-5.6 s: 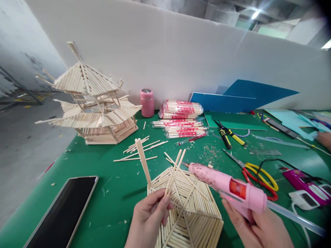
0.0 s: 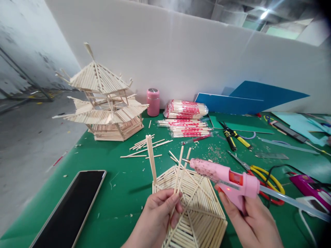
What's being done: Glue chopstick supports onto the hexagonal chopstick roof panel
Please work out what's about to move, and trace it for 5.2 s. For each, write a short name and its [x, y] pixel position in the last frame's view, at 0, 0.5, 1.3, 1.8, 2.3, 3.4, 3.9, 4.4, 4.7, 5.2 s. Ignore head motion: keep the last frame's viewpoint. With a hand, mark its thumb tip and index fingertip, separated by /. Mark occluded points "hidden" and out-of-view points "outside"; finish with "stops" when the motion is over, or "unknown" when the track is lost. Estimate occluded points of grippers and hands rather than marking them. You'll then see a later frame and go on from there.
pink hot glue gun: [229, 180] [224, 191] [226, 197] [228, 192] [220, 200] [229, 168] [217, 161] [224, 161] stops
pair of wooden chopsticks: [178, 185] [178, 185] [178, 186] [179, 186] [177, 185] [177, 187] [177, 188] [185, 192] [189, 194] [190, 195]
left hand: [181, 194]/[183, 205] [179, 193]/[181, 206] [180, 193]/[182, 206] [182, 194]/[184, 209] [179, 193]/[182, 204] [180, 193]/[182, 204] [180, 194]/[183, 201] [188, 201]/[189, 208] [193, 205]/[194, 212] [195, 204]/[196, 213]
right hand: [223, 200]/[221, 184] [224, 216]/[223, 198] [226, 221]/[220, 202] [228, 216]/[221, 195] [226, 219]/[215, 198] [228, 183]/[225, 182] [220, 169]/[221, 170] [199, 172]/[193, 170] [199, 172]/[195, 174] [199, 172]/[196, 173]

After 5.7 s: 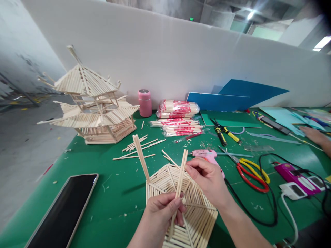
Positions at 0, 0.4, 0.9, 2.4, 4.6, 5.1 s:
pair of wooden chopsticks: [178, 190] [178, 191] [178, 191] [193, 196] [206, 222] [205, 216]
left hand: [185, 197]/[186, 207] [185, 198]/[186, 210] [185, 198]/[186, 208] [163, 165]/[169, 162] unknown
right hand: [187, 168]/[184, 170] [186, 167]/[184, 171] [186, 167]/[184, 171] [204, 211]/[202, 218] [221, 235]/[225, 245] [222, 224]/[222, 236]

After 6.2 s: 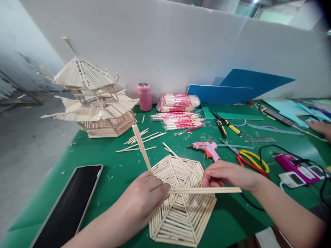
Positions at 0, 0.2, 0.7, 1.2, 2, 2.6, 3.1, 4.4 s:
pink hot glue gun: [208, 148] [208, 148] [207, 147] [207, 147] [207, 147] [207, 147] [207, 147] [225, 159]
pair of wooden chopsticks: [194, 190] [186, 179] [175, 165] [181, 168] [176, 169] [175, 168] [174, 168] [170, 163]
left hand: [168, 194]/[174, 194] [161, 187]/[169, 184] [157, 178]/[162, 175] [160, 185]/[165, 177] [161, 181]/[165, 175] [158, 182]/[163, 175] [159, 181]/[162, 175] [154, 178]/[157, 173]
right hand: [206, 172]/[206, 189] [214, 151]/[209, 155] [213, 157]/[213, 148] [195, 160]/[189, 159] [186, 159]/[183, 162] [187, 162]/[184, 163] [185, 160]/[187, 167] [222, 175]/[220, 166]

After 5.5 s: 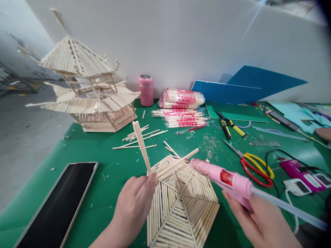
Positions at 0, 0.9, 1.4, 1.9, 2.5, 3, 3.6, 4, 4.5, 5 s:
pink hot glue gun: [223, 180] [230, 170] [218, 179] [208, 184] [212, 184] [212, 185] [219, 183] [220, 184] [217, 185] [229, 182]
left hand: [154, 185]/[159, 176] [155, 183]/[158, 178] [155, 183]/[158, 177] [158, 183]/[161, 186] [160, 184]/[161, 187] [159, 184]/[161, 188] [159, 186]/[162, 189] [160, 186]/[163, 189] stops
right hand: [229, 201]/[221, 184] [231, 192]/[226, 178] [221, 203]/[215, 186] [213, 211]/[208, 193] [217, 210]/[211, 194] [217, 211]/[210, 194] [221, 208]/[217, 193] [223, 209]/[219, 193] [219, 210]/[213, 193] [228, 206]/[226, 189]

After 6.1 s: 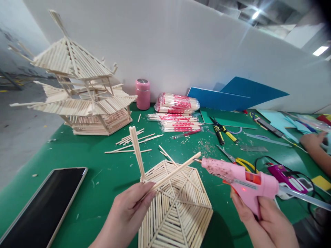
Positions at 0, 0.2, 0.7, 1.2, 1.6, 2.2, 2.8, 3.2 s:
pink hot glue gun: [243, 180] [247, 180] [252, 179] [253, 179] [245, 180] [221, 191] [228, 188] [223, 192]
right hand: [236, 198]/[235, 189] [239, 199]/[239, 190] [244, 196]/[244, 181] [243, 196]/[244, 184] [237, 199]/[237, 188] [220, 216]/[217, 203] [224, 212]/[224, 196] [220, 214]/[222, 202]

